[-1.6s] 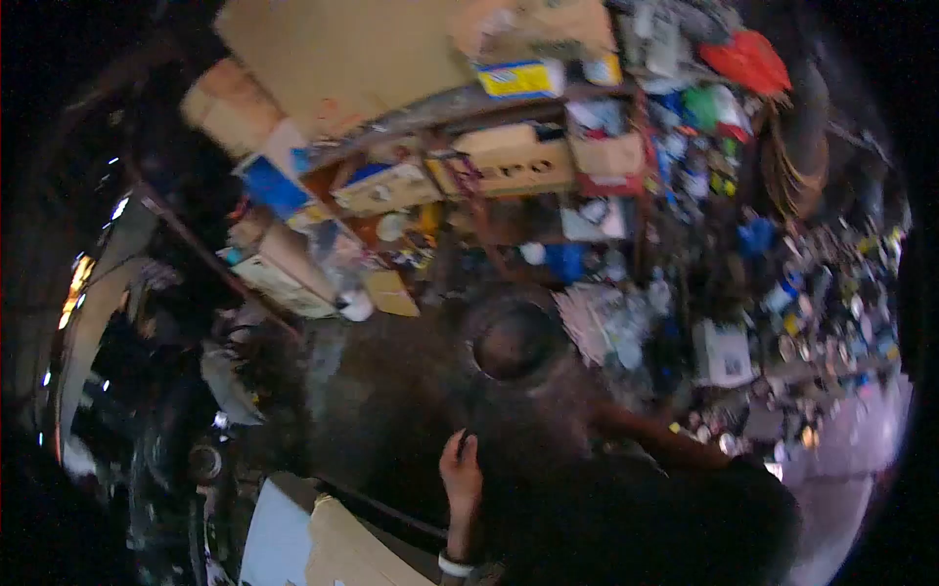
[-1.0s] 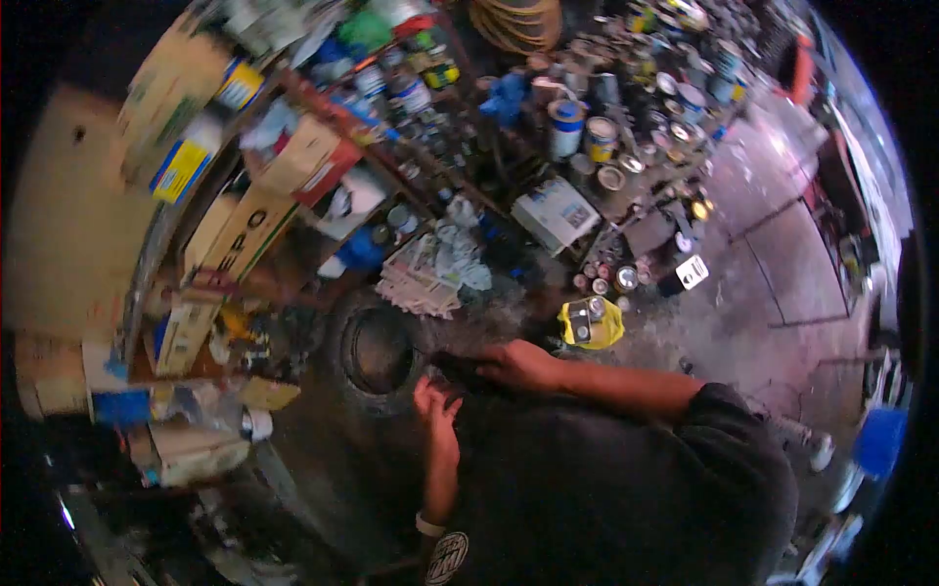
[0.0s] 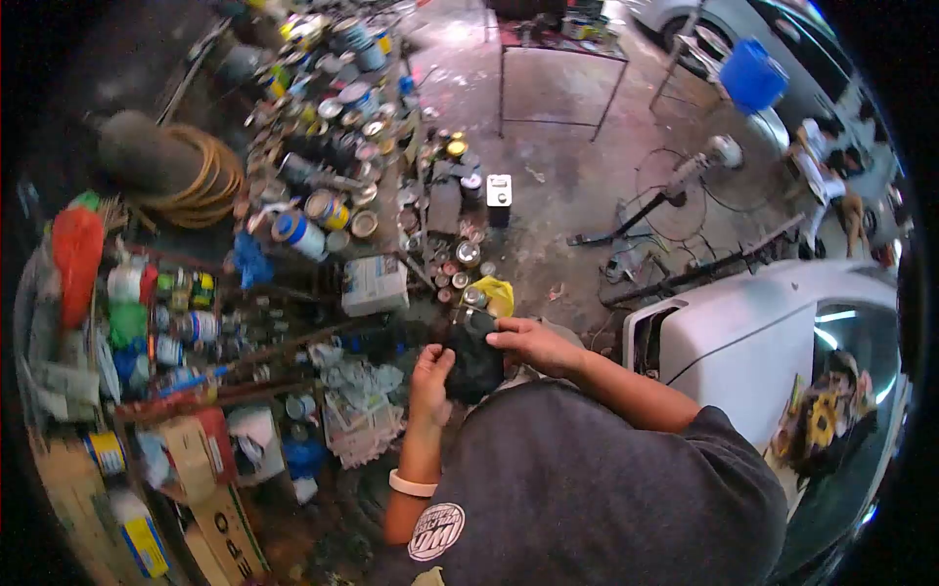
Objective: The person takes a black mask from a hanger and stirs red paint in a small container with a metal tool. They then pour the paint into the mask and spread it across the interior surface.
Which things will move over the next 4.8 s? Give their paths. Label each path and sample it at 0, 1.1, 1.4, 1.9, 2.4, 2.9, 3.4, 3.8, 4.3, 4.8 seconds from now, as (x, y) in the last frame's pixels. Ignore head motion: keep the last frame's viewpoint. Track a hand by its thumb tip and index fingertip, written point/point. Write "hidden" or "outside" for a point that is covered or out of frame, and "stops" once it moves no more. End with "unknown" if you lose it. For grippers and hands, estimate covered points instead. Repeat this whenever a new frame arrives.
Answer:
large black mesh cloth: (472, 355) (638, 143) (644, 106) (589, 26) outside outside outside outside outside outside
left hand: (448, 350)/(446, 348) (630, 135)/(634, 140) (638, 101)/(638, 101) (576, 20)/(578, 25) outside outside outside outside outside outside
right hand: (491, 337)/(482, 342) (654, 146)/(661, 127) (657, 104)/(659, 102) (603, 14)/(596, 16) outside outside outside outside outside outside

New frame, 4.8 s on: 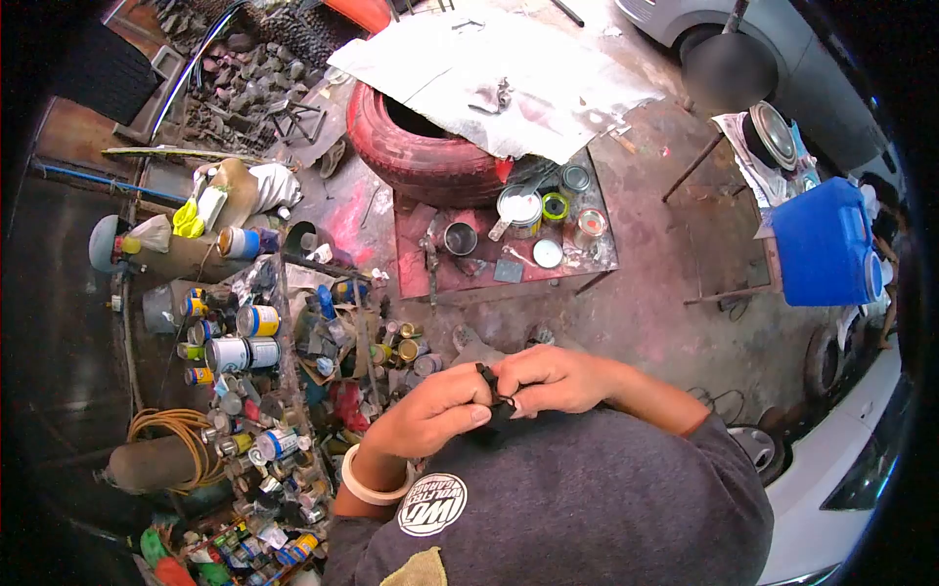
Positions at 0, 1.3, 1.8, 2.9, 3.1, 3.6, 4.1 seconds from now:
large black mesh cloth: (496, 404) (487, 337) (494, 326) (506, 376) (512, 386) (485, 351) (505, 351)
left hand: (485, 416)/(475, 418) (478, 367)/(480, 348) (490, 346)/(485, 329) (495, 388)/(496, 379) (479, 368)/(489, 350) (476, 347)/(467, 338) (495, 359)/(486, 349)
right hand: (509, 415)/(514, 410) (513, 353)/(508, 345) (512, 343)/(515, 322) (520, 381)/(516, 375) (530, 358)/(508, 359) (500, 346)/(505, 329) (518, 345)/(509, 331)

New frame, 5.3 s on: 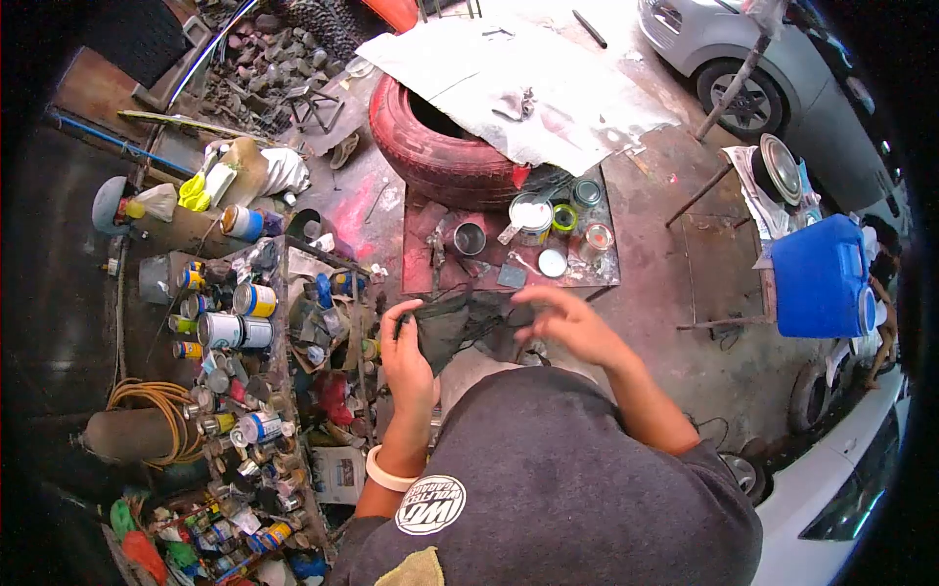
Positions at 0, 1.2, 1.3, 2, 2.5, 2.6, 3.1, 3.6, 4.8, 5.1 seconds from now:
large black mesh cloth: (445, 325) (324, 324) (301, 329) (428, 234) (460, 310) (468, 311) (573, 213) stops
small black mesh piece: (502, 319) (567, 347) (603, 327) (596, 360) (566, 356) (559, 352) (571, 373) (592, 362) (577, 262) (498, 246)
left hand: (405, 317)/(412, 303) (261, 334)/(269, 322) (229, 345)/(238, 330) (397, 241)/(398, 226) (441, 307)/(445, 305) (452, 306)/(459, 306) (570, 238)/(564, 216) (567, 244)/(566, 246) (552, 248)/(547, 254) (479, 248)/(471, 249)
right hand: (537, 322)/(519, 300) (576, 350)/(567, 343) (612, 338)/(610, 330) (595, 364)/(600, 364) (565, 358)/(575, 359) (558, 354)/(568, 358) (567, 377)/(577, 381) (594, 357)/(604, 362) (577, 257)/(575, 255) (497, 236)/(494, 235)

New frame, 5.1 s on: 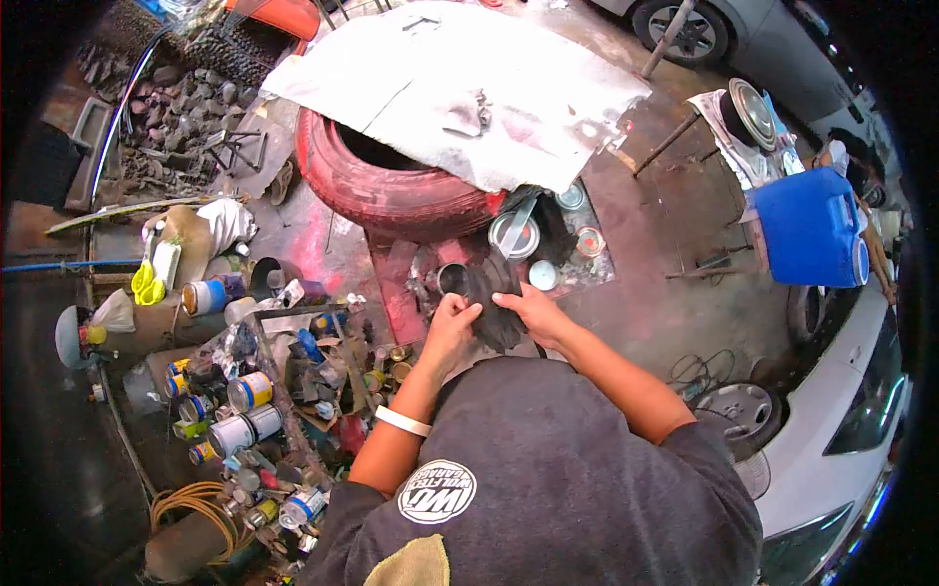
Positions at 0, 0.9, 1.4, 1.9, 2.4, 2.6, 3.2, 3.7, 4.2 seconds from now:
small black mesh piece: (494, 300) (458, 278) (468, 285) (457, 281) (443, 282) (418, 291) (381, 357) (434, 369) (444, 377)
spray gun with metal cup: (450, 280) (450, 280) (450, 280) (454, 283) (441, 285) (414, 293) (379, 362) (431, 374) (440, 382)
small red paint can: (588, 245) (588, 245) (588, 245) (588, 245) (588, 245) (588, 245) (605, 242) (612, 256) (596, 257)
left hand: (474, 305)/(464, 306) (449, 291)/(441, 245) (455, 301)/(471, 260) (444, 297)/(466, 263) (438, 303)/(450, 261) (418, 312)/(413, 264) (400, 366)/(352, 337) (456, 374)/(405, 351) (464, 382)/(412, 363)
right hand: (494, 296)/(488, 290) (471, 283)/(477, 281) (455, 305)/(466, 288) (444, 291)/(449, 283) (434, 299)/(442, 288) (448, 308)/(455, 285) (603, 254)/(611, 220) (610, 272)/(614, 236) (600, 275)/(591, 244)

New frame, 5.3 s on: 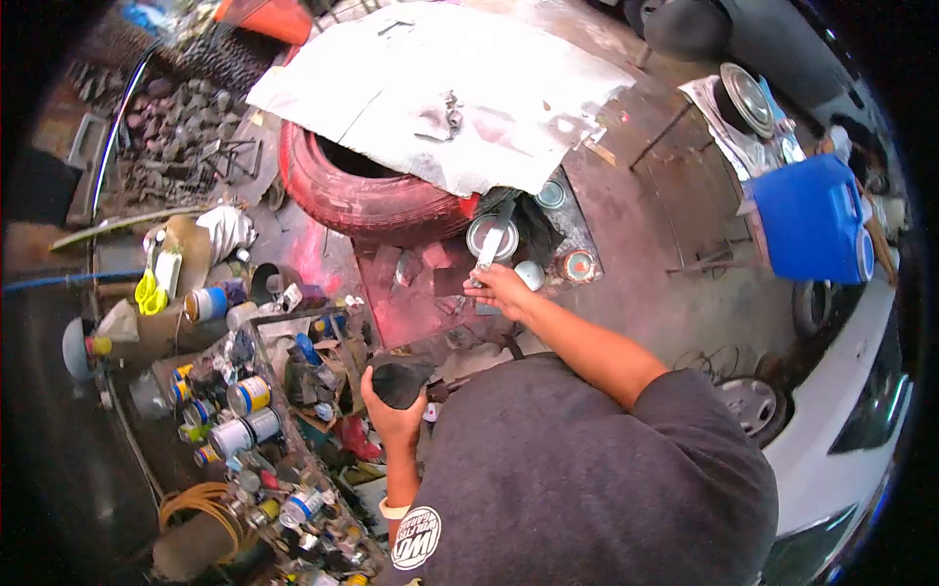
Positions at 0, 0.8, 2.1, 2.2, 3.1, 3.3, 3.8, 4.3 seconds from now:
small black mesh piece: (398, 382) (419, 329) (431, 327) (432, 327) (565, 304) (572, 308) (574, 300) (574, 300)
spray gun with metal cup: (396, 387) (416, 333) (428, 330) (428, 330) (560, 306) (568, 310) (569, 302) (569, 302)
flat metal stirring stick: (491, 243) (592, 305) (590, 298) (591, 297) (605, 289) (601, 286) (596, 284) (591, 282)
left hand: (420, 390)/(367, 367) (431, 344)/(401, 298) (445, 344)/(415, 294) (446, 344)/(416, 294) (551, 325)/(570, 275) (558, 329)/(575, 281) (562, 316)/(577, 272) (563, 317)/(578, 272)
right hand: (473, 272)/(470, 274) (588, 318)/(585, 322) (589, 309)/(582, 314) (589, 307)/(583, 315) (607, 294)/(601, 298) (602, 290)/(603, 297) (599, 287)/(599, 295) (595, 285)/(595, 294)

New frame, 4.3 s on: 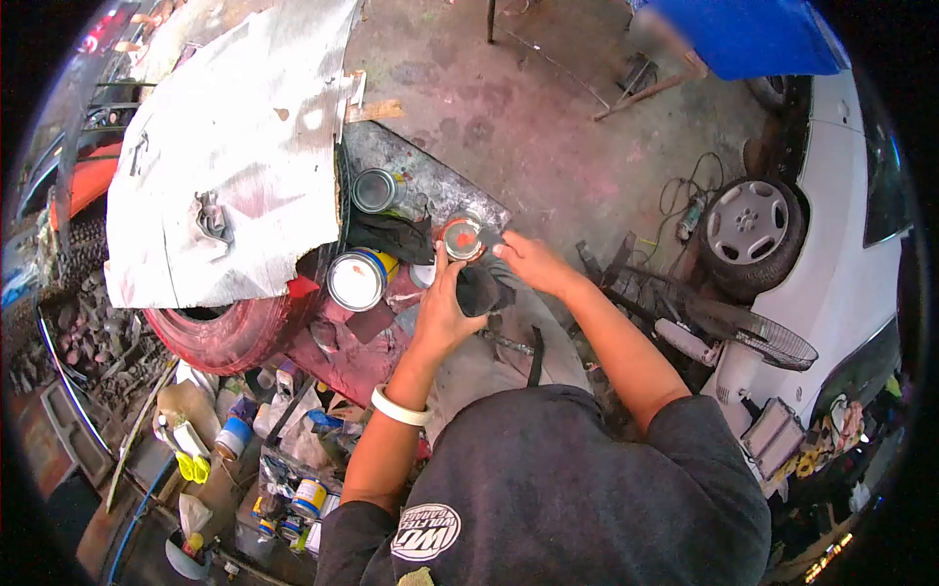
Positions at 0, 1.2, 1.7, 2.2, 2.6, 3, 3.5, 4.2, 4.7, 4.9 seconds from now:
small black mesh piece: (480, 290) (481, 287) (400, 417) (354, 496) (349, 481) (344, 470) (339, 466) (348, 464) stops
spray gun with metal cup: (477, 294) (479, 292) (397, 423) (355, 500) (349, 485) (344, 475) (339, 470) (348, 468) stops
flat metal stirring stick: (494, 240) (505, 225) (401, 301) (355, 276) stops
small round red-stained lid: (462, 237) (462, 237) (462, 237) (462, 237) (456, 239) (454, 234) (456, 233) (332, 195) (293, 192) (293, 192)
left hand: (481, 314)/(463, 256) (486, 314)/(461, 256) (420, 429)/(363, 402) (374, 491)/(326, 495) (370, 478)/(319, 479) (369, 468)/(312, 466) (364, 463)/(306, 463) (370, 461)/(314, 463) stops
right hand: (497, 249)/(507, 252) (511, 233)/(516, 230) (413, 320)/(387, 313) (359, 327)/(330, 325) (463, 275)/(447, 250) (462, 261)/(445, 238) (449, 253)/(455, 225) (338, 198)/(330, 193) (366, 216)/(367, 193) (490, 253)/(478, 215)

